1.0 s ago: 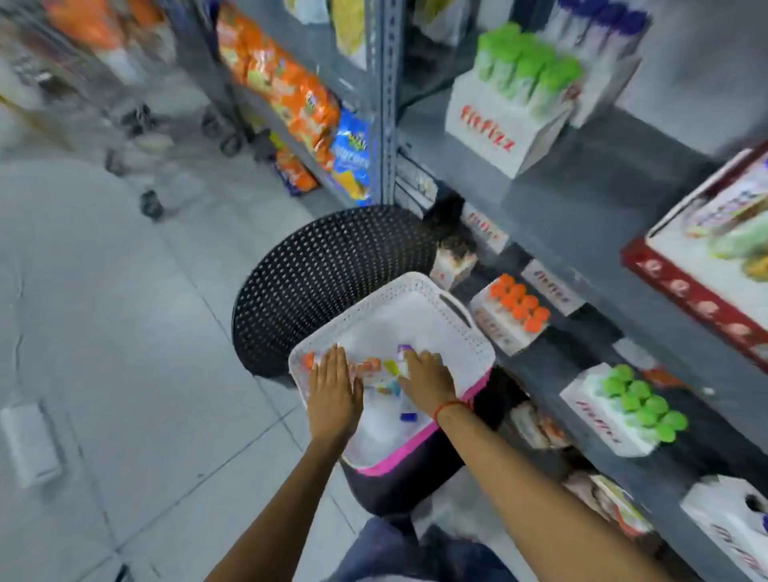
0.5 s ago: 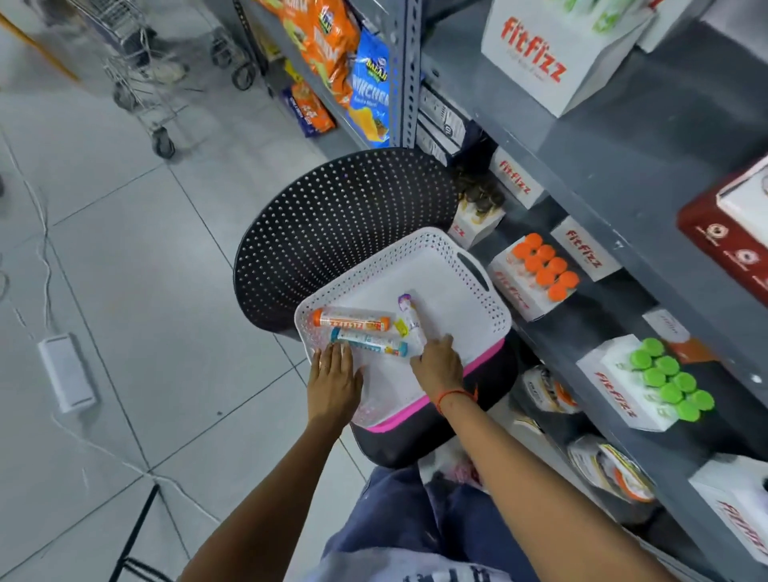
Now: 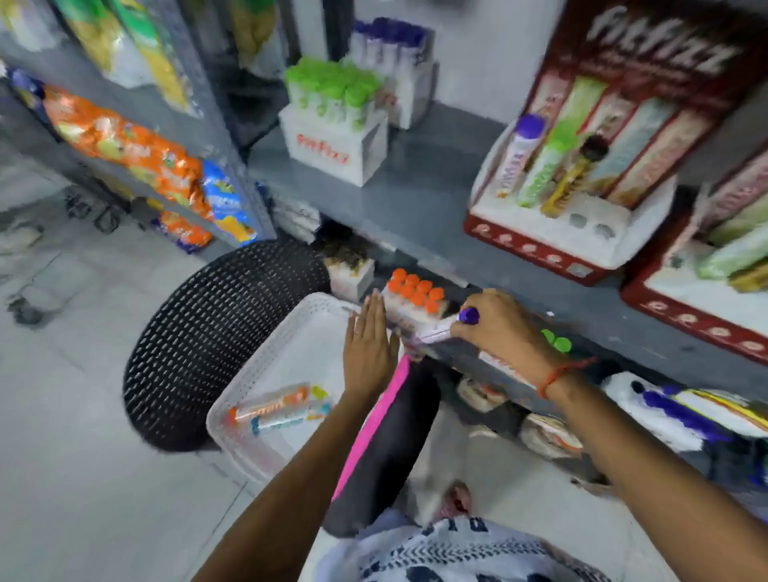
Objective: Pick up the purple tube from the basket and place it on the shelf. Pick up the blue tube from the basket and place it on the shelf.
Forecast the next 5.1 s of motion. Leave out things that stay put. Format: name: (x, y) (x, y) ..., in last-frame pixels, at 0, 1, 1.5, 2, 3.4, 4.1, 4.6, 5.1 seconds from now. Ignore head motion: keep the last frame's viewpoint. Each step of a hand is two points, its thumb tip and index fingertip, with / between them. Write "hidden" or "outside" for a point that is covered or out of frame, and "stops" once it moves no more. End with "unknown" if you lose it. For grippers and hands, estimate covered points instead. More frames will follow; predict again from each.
purple-capped tube: (442, 329) outside (767, 228) (744, 221) (737, 232) hidden hidden hidden
blue-capped tube: (290, 418) (290, 418) (290, 418) (290, 418) (290, 418) (290, 418) (290, 418) (264, 425)
left hand: (395, 329)/(379, 300) (555, 317)/(554, 289) (563, 314)/(555, 290) (557, 318)/(556, 288) (563, 322)/(563, 284) (314, 399)/(297, 392) (251, 468)/(237, 449) (263, 458)/(231, 442)
right hand: (455, 327)/(468, 323) outside outside (757, 208)/outside (745, 227)/(758, 185) (339, 376)/(340, 359) (259, 431)/(255, 427) (273, 418)/(272, 399)

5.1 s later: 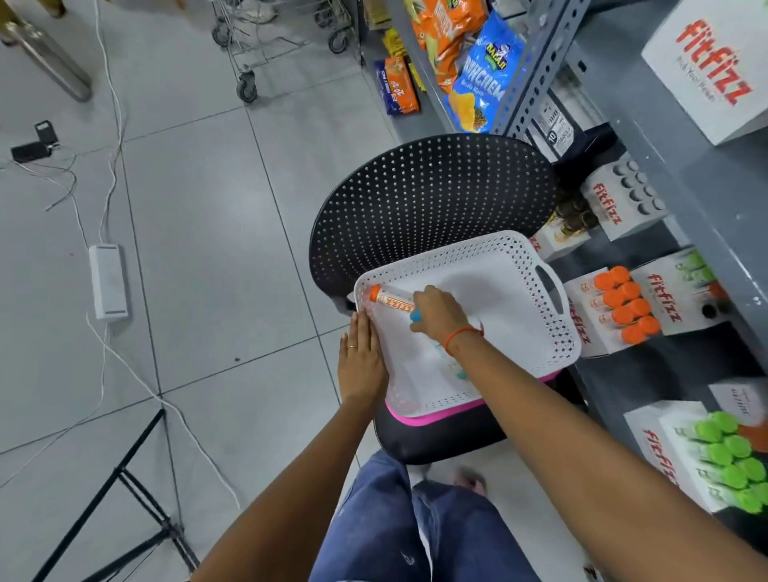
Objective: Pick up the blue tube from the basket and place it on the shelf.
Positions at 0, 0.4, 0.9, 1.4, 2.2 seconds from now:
blue-capped tube: (430, 336) (481, 355) outside hidden outside
left hand: (381, 348)/(365, 314) (401, 340)/(396, 305) (749, 330)/(744, 277) outside outside
right hand: (413, 323)/(420, 304) (489, 345)/(483, 325) outside outside outside

